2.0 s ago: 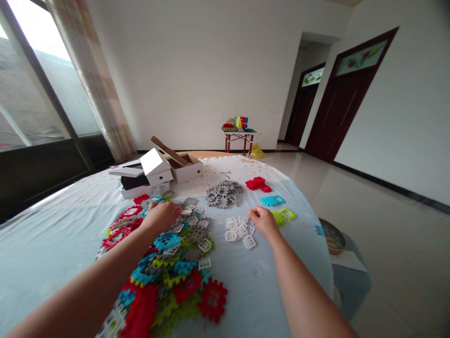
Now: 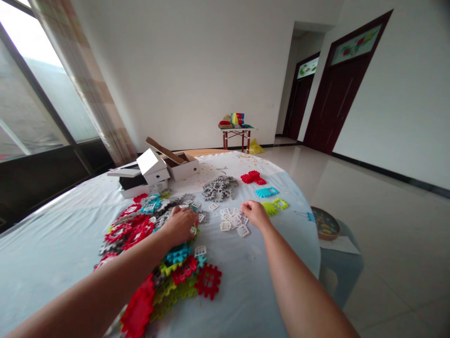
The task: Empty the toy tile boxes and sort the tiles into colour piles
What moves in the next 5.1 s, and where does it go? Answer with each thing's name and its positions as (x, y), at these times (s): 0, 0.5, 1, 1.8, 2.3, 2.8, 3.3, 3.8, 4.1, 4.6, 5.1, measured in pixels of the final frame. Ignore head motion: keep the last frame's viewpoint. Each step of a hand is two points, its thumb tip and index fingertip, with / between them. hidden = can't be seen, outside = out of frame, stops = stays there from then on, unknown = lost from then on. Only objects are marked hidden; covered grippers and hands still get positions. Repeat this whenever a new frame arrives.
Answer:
left hand: (191, 234)/(195, 228) (187, 236)/(191, 229) (188, 237)/(189, 229) (222, 197)/(216, 196) (183, 215)/(183, 215) (209, 212)/(212, 210) (234, 213)/(235, 214) (197, 204)/(195, 205) (199, 200)/(197, 202) (208, 201)/(206, 202) (198, 211)/(205, 210)

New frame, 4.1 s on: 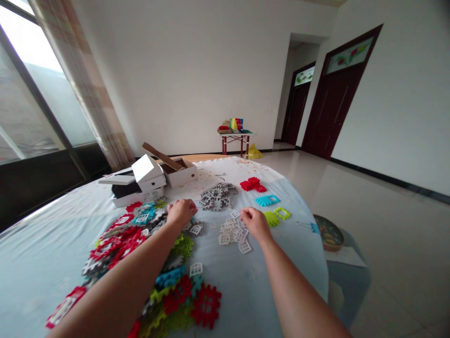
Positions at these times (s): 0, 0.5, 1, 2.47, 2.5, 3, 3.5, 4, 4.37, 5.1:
left hand: (197, 210)/(195, 211) (206, 211)/(204, 212) (196, 222)/(203, 220) (206, 227)/(205, 221) (205, 233)/(205, 225) (214, 231)/(213, 225) (186, 215)/(179, 220) (186, 218)/(180, 221) (183, 213)/(176, 218) (200, 199)/(196, 203)

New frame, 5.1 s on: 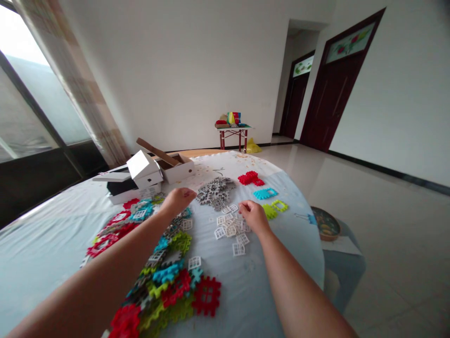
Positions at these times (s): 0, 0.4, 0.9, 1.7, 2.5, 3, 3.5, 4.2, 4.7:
left hand: (197, 194)/(194, 198) (183, 199)/(180, 204) (183, 197)/(181, 201) (192, 209)/(192, 207) (179, 213)/(174, 215) (174, 208)/(171, 214) unknown

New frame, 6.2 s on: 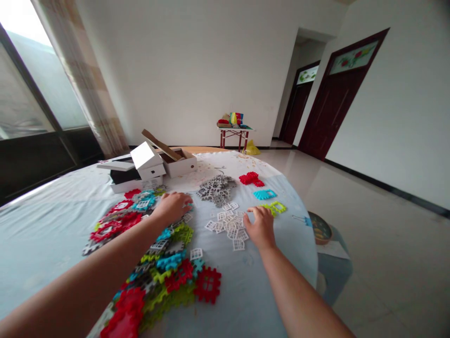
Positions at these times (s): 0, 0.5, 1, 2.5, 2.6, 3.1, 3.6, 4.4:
white window tile: (196, 253) (196, 253) (196, 253) (197, 245) (195, 239) hidden hidden hidden
left hand: (192, 207)/(192, 206) (191, 216)/(193, 217) unknown

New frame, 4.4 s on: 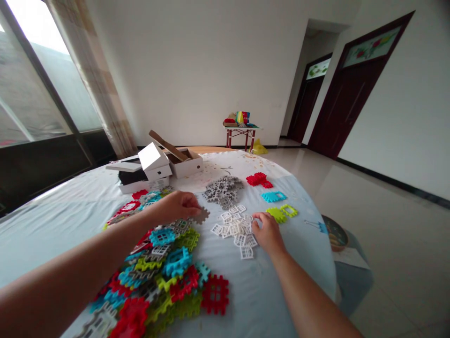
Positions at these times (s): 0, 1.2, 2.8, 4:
left hand: (201, 213)/(195, 213) (163, 249)/(161, 250) (205, 182)/(203, 186) (186, 201)/(185, 202)

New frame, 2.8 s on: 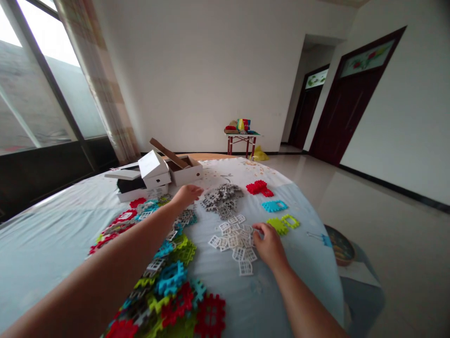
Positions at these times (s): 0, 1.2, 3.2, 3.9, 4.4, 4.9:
left hand: (204, 191)/(202, 194) (184, 210)/(184, 211) unknown

